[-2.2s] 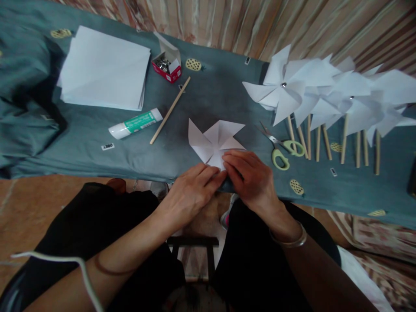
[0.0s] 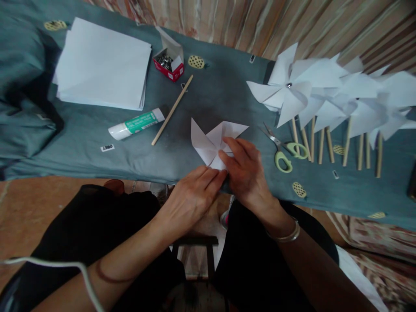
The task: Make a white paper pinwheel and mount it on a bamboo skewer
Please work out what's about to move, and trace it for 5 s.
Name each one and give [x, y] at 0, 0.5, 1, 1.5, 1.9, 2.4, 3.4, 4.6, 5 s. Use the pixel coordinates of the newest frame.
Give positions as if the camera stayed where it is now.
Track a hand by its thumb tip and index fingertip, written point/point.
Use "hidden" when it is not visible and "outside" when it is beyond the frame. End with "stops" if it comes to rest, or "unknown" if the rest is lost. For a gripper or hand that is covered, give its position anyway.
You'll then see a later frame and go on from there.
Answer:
left hand: [220, 189]/[229, 175] [195, 171]/[202, 150] [200, 138]/[202, 118] [200, 117]/[197, 96] [200, 119]/[197, 98] [202, 120]/[200, 100] [198, 130]/[198, 104] [181, 134]/[180, 108] [179, 135]/[177, 109]
right hand: [224, 161]/[210, 151] [228, 162]/[215, 156] [236, 158]/[218, 153] [239, 160]/[219, 147] [227, 164]/[208, 153] [233, 163]/[214, 150] [236, 162]/[216, 150] [236, 161]/[220, 155] [233, 162]/[219, 155]

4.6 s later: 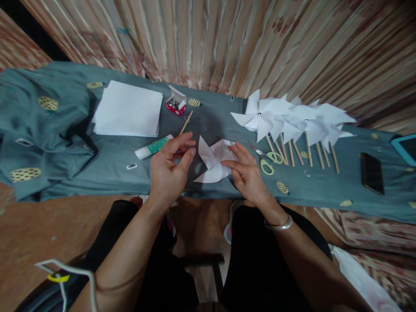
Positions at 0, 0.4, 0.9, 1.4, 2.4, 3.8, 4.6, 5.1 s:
white paper pinwheel: [218, 162] [217, 162] [216, 161] [217, 162] [221, 159] [223, 155] stops
left hand: [195, 150]/[193, 135] [194, 151]/[192, 136] [196, 155]/[194, 139] [201, 153]/[200, 138] [202, 164]/[192, 143] [225, 180]/[230, 171] stops
right hand: [232, 168]/[219, 165] [230, 170]/[219, 166] [226, 171]/[214, 167] [230, 170]/[217, 166] [238, 162]/[234, 151] [238, 162]/[226, 157] [235, 161]/[223, 156] [235, 159]/[224, 154]

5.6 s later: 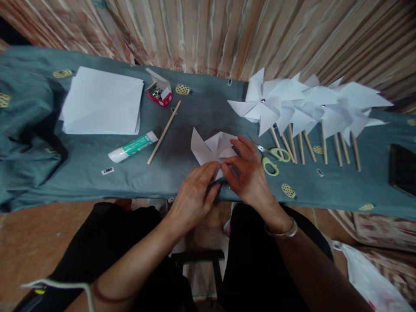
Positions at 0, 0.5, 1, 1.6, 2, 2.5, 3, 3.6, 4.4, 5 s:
left hand: [218, 184]/[222, 165] [218, 183]/[218, 155] [217, 183]/[219, 157] [217, 184]/[224, 176] stops
right hand: [223, 165]/[222, 165] [221, 166]/[224, 167] [221, 166]/[223, 168] [222, 163]/[223, 166] [221, 161]/[221, 166] [220, 161]/[219, 166] [224, 166]/[215, 167] [226, 172]/[215, 168] [227, 168]/[216, 161] [222, 167]/[209, 157]

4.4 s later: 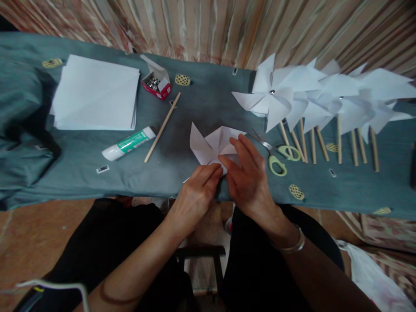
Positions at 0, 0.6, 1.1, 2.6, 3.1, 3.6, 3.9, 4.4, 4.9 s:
white paper pinwheel: [216, 151] [215, 151] [214, 154] [213, 160] [213, 156] stops
left hand: [219, 183]/[225, 171] [221, 184]/[226, 172] [189, 157]/[186, 144] [185, 140]/[212, 145] [212, 158]/[215, 162] [219, 164]/[216, 155] [220, 164]/[217, 156] [217, 163]/[216, 155] [215, 158]/[212, 152]
right hand: [230, 167]/[218, 160] [224, 166]/[210, 155] [226, 167]/[210, 157] [222, 174]/[212, 160] [224, 183]/[213, 160] [219, 191]/[213, 164] [219, 193]/[213, 165] [219, 192]/[213, 165] [260, 169]/[273, 137]

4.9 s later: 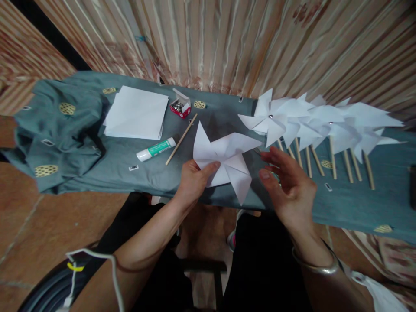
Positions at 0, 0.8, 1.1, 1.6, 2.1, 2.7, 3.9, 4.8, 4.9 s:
white paper pinwheel: [222, 161] [233, 166] [233, 168] [228, 165] [193, 132] [105, 114] [111, 111] [197, 120] [198, 119]
left hand: [223, 163]/[221, 159] [233, 170]/[232, 167] [235, 173]/[234, 170] [228, 170]/[228, 166] [196, 135]/[193, 132] [110, 119]/[98, 109] [120, 116]/[108, 109] [199, 123]/[193, 117] [199, 122]/[191, 112]
right hand: [258, 172]/[269, 149] [232, 169]/[233, 164] [232, 170]/[232, 164] [233, 171]/[233, 158] [240, 135]/[241, 137] [178, 109]/[177, 113] [190, 112]/[189, 120] [231, 171]/[229, 174] [233, 172]/[231, 176]

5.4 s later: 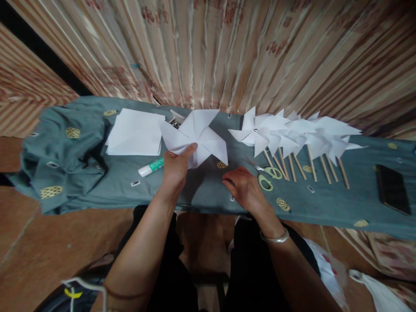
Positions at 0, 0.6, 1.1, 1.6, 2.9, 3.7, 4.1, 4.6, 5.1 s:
white paper pinwheel: [196, 141] [208, 152] [223, 158] [224, 160] [222, 161] [221, 162] [222, 164] stops
small metal thumbtack: hidden [221, 177] [225, 163] [226, 166] [224, 166] hidden hidden hidden hidden
left hand: [199, 144]/[193, 140] [207, 155]/[204, 157] [225, 164]/[222, 168] [226, 166]/[223, 169] [222, 166]/[220, 169] [224, 169]/[221, 170] [225, 171]/[222, 168] stops
right hand: [223, 181]/[220, 183] [225, 179]/[219, 180] [230, 166]/[226, 167] [228, 168]/[228, 167] [225, 169]/[226, 168] [225, 169]/[230, 159] [226, 171]/[242, 143] [227, 169]/[250, 142] [227, 169]/[241, 145]

